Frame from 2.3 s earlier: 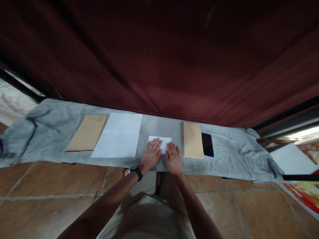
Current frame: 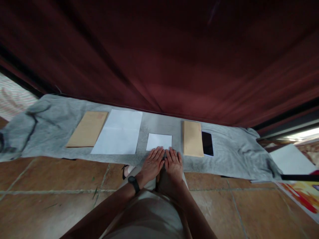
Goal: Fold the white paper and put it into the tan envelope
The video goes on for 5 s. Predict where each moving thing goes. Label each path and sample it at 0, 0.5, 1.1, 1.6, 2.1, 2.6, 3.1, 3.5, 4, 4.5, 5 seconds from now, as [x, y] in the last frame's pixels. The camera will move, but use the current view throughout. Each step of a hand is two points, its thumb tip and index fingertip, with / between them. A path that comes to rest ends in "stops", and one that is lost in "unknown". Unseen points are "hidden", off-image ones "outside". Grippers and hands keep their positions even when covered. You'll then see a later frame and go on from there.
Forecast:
left hand: [162, 161]/[165, 152] [164, 155]/[165, 148] [172, 149]/[173, 142] [162, 158]/[164, 147] [159, 161]/[160, 150] [160, 148]/[161, 141] [157, 147]/[155, 145] [155, 143]/[155, 139] [155, 145]/[153, 134] [156, 165]/[157, 153] [156, 168]/[157, 154]
right hand: [167, 159]/[166, 151] [167, 159]/[166, 151] [166, 159]/[166, 152] [166, 159]/[166, 151] [171, 148]/[172, 143] [168, 147]/[165, 144] [168, 155]/[165, 151] [164, 157]/[162, 151] [162, 158]/[161, 151] [159, 159]/[158, 151] [160, 162]/[159, 153]

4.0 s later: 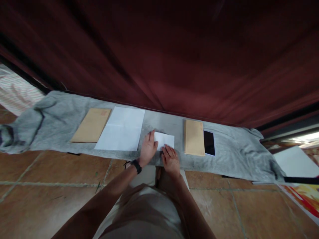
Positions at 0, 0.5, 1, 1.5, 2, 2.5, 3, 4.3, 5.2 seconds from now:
left hand: [156, 142]/[154, 131] [157, 162]/[158, 151] [157, 165]/[158, 151] [156, 166]/[157, 153] [156, 165]/[156, 155] [156, 165]/[156, 155] [156, 165]/[158, 153] [160, 146]/[157, 136] [159, 146]/[157, 136]
right hand: [163, 155]/[162, 148] [161, 156]/[159, 149] [161, 160]/[160, 150] [155, 150]/[152, 146] [153, 146]/[151, 142] [152, 144]/[150, 139] [161, 149]/[160, 141] [166, 148]/[164, 140] [162, 146]/[163, 138]

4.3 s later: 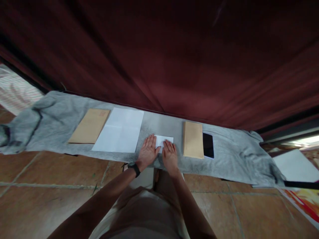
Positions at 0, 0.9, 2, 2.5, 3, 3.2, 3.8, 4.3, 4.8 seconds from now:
left hand: [159, 147]/[156, 137] [157, 147]/[156, 137] [154, 145]/[152, 135] [150, 151]/[153, 140] [153, 157]/[160, 148] [154, 157]/[160, 149] [154, 156]/[160, 149] [165, 156]/[169, 147] [159, 154]/[158, 143]
right hand: [164, 150]/[163, 142] [161, 148]/[162, 140] [168, 140]/[166, 138] [170, 154]/[164, 152] [160, 158]/[158, 150] [165, 153]/[165, 145] [162, 159]/[162, 150] stops

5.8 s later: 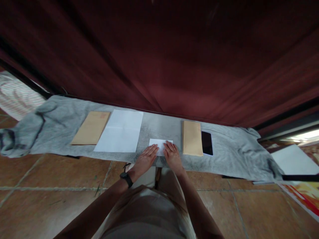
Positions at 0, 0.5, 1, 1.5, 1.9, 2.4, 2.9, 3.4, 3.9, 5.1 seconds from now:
left hand: [156, 157]/[159, 149] [155, 156]/[160, 149] [159, 153]/[160, 144] [155, 153]/[153, 143] [155, 158]/[155, 147] [158, 167]/[160, 154] [158, 168]/[160, 154] [159, 167]/[161, 153] [159, 163]/[161, 151] [153, 145]/[152, 147]
right hand: [165, 151]/[163, 145] [164, 152]/[165, 143] [165, 152]/[165, 143] [165, 152]/[165, 143] [165, 152]/[165, 143] [165, 158]/[163, 150] [167, 157]/[165, 150] [170, 149]/[173, 142] [171, 147]/[170, 147] [173, 148]/[174, 141]

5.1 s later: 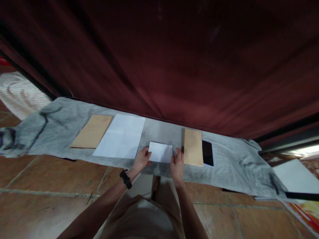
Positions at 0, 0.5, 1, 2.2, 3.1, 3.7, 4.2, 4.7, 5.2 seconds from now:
folded white paper: [160, 152] [159, 152] [157, 152] [159, 154] [155, 159] [159, 157] [162, 155] [158, 155] [157, 155]
left hand: [153, 152]/[152, 154] [150, 152]/[151, 147] [161, 160]/[159, 148] [162, 166]/[164, 156] [163, 167]/[163, 156] [161, 169]/[159, 155] [154, 157]/[155, 148] [153, 145]/[157, 145] [151, 159]/[155, 160]
right hand: [174, 156]/[175, 149] [164, 160]/[162, 152] [163, 161]/[162, 152] [166, 168]/[165, 159] [164, 157]/[164, 149] [165, 157]/[166, 148] [165, 157]/[166, 148] [167, 155]/[168, 146] [173, 163]/[165, 158]

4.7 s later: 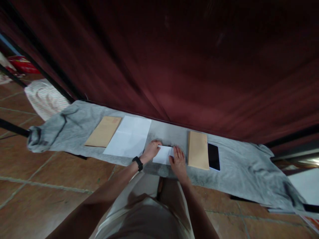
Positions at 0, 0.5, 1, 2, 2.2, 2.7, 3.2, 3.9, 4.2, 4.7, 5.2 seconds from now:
folded white paper: [164, 155] [163, 155] [161, 156] [159, 154] [159, 155] [159, 158] [170, 152] stops
tan envelope: [104, 131] [104, 131] [104, 131] [100, 130] [107, 132] [128, 138] [143, 147] [151, 153] [147, 160] [152, 163] [153, 161]
left hand: [158, 146]/[162, 146] [157, 159]/[160, 161] [152, 165]/[161, 163] [102, 132]/[91, 133] unknown
right hand: [172, 156]/[174, 148] [178, 164]/[171, 159] [164, 163]/[163, 155] [164, 164]/[163, 155] [164, 163]/[163, 155] [165, 161]/[164, 154] [161, 156]/[158, 155] [168, 157]/[164, 157] [165, 163]/[161, 163] [165, 163]/[162, 164] [171, 160]/[166, 158]

